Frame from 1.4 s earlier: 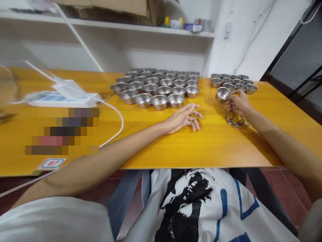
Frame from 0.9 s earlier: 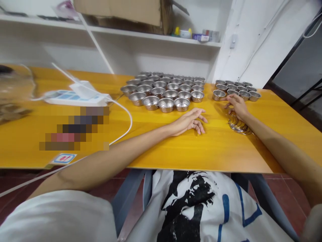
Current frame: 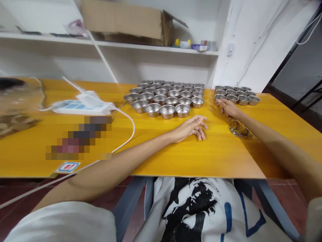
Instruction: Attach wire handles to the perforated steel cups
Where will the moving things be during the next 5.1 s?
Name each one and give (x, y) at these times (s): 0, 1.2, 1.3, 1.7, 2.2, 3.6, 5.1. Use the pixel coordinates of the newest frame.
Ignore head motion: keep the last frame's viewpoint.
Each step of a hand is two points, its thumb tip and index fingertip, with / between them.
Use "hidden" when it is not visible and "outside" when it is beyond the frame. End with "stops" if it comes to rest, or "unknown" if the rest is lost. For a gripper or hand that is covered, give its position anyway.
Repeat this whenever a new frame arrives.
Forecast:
perforated steel cup: (183, 110) (186, 112) (191, 116) (200, 120) (203, 130) (212, 134) (214, 140)
curved wire handle: hidden (250, 135) (251, 134) (250, 123) hidden (228, 119) (215, 135)
left hand: (204, 117)/(206, 120) (190, 117)/(189, 118) (195, 121)/(194, 120) (201, 127)/(198, 125) (204, 139)/(205, 124) (206, 154)/(211, 122) (211, 155)/(213, 136)
right hand: (217, 99)/(215, 104) (252, 135)/(260, 135) (253, 136)/(259, 135) (253, 124)/(254, 125) unknown

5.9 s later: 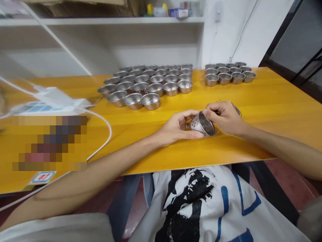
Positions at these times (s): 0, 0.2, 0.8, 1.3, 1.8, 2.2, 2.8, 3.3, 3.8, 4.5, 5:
perforated steel cup: (203, 124) (203, 121) (200, 120) (195, 120) (193, 119) (194, 121) (193, 119) stops
curved wire handle: (207, 120) (205, 119) (206, 120) (201, 120) (201, 116) (201, 118) (200, 117) stops
left hand: (204, 139)/(206, 119) (205, 136)/(202, 112) (205, 133)/(197, 114) (194, 119)/(197, 113) (190, 111)/(196, 116) (192, 108)/(199, 120) (191, 104)/(201, 115) stops
right hand: (199, 112)/(211, 122) (196, 110)/(208, 122) (197, 119)/(201, 119) (203, 125)/(202, 119) (205, 116)/(201, 112) (205, 118)/(208, 127) (199, 121)/(208, 128) (198, 121)/(204, 129) (198, 122)/(206, 129) stops

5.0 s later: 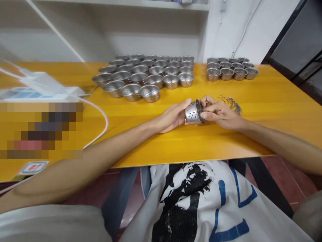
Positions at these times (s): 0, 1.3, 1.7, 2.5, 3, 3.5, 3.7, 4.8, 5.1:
perforated steel cup: (194, 112) (200, 106) (242, 77) (255, 80) stops
perforated steel cup: (150, 93) (150, 93) (150, 93) (150, 93) (150, 93) (149, 88) (127, 91) (194, 112) (195, 117)
curved wire handle: (201, 110) (200, 109) (240, 78) (253, 78) hidden hidden hidden hidden hidden
left hand: (195, 97)/(200, 111) (189, 88)/(202, 110) (183, 85)/(188, 99) (185, 90)/(189, 101) (188, 92)/(189, 104) (170, 95)/(172, 93) (158, 93)/(154, 87) (195, 123)/(194, 102) (192, 129)/(200, 108)
right hand: (200, 116)/(207, 125) (201, 101)/(211, 101) (242, 76)/(247, 78) (260, 70)/(263, 76) (243, 82)/(256, 69) unknown

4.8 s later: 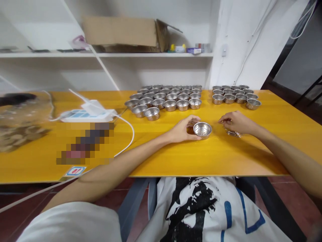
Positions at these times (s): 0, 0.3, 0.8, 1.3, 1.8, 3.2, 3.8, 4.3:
perforated steel cup: (202, 130) (202, 134) (201, 136) (201, 138) (202, 138) (198, 123) (202, 126) (203, 129)
curved wire handle: (224, 124) (224, 123) (225, 116) (222, 112) (223, 115) (218, 117) (214, 116) (224, 120)
left hand: (202, 140)/(201, 122) (200, 145)/(206, 127) (196, 147)/(209, 125) (192, 149)/(207, 129) (194, 147)/(208, 130) (193, 111)/(209, 125) (195, 121)/(206, 116) (200, 136)/(207, 122)
right hand: (227, 123)/(219, 123) (226, 120)/(220, 121) (224, 112)/(221, 113) (222, 110)/(217, 109) (220, 110)/(218, 113) (216, 115)/(215, 116) (216, 115)/(218, 114) (223, 112)/(227, 118)

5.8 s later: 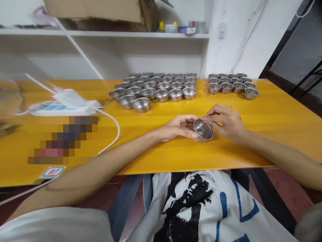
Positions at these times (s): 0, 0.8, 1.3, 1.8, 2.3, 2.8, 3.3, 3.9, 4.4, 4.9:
perforated steel cup: (203, 130) (203, 131) (203, 130) (197, 127) (194, 126) (191, 125) (192, 125) (192, 124) (193, 127) (195, 124)
curved wire handle: (204, 123) (206, 124) (207, 123) (208, 131) (202, 132) (199, 129) (200, 126) (199, 125) (200, 124) (196, 122)
left hand: (198, 138)/(202, 125) (200, 134)/(203, 128) (203, 134)/(202, 128) (202, 129)/(199, 126) (195, 111)/(198, 124) (194, 108)/(196, 125) (194, 109)/(197, 124) (193, 109)/(197, 124) (196, 110)/(197, 125) (191, 105)/(203, 123)
right hand: (206, 120)/(199, 123) (205, 118)/(201, 122) (206, 117)/(202, 120) (200, 125)/(203, 125) (199, 134)/(203, 127) (199, 133)/(202, 137) (199, 127)/(208, 135) (198, 128)/(209, 135) (201, 124)/(200, 123) (198, 120)/(208, 120)

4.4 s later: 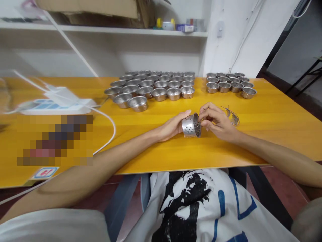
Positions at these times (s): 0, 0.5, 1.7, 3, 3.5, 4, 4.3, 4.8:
perforated steel cup: (191, 126) (193, 123) hidden (236, 94) stops
perforated steel cup: (187, 92) (187, 92) (187, 92) (187, 92) (187, 92) (190, 106) (191, 111) (198, 123)
curved wire handle: (198, 124) (194, 121) hidden (236, 92) hidden hidden hidden hidden
left hand: (194, 109)/(195, 124) (189, 104)/(201, 122) (191, 119)/(190, 110) (181, 113)/(181, 107) (181, 109)/(185, 100) (189, 112)/(189, 110) (194, 120)/(187, 114) (200, 135)/(200, 112)
right hand: (199, 124)/(198, 123) (196, 119)/(206, 120) unknown

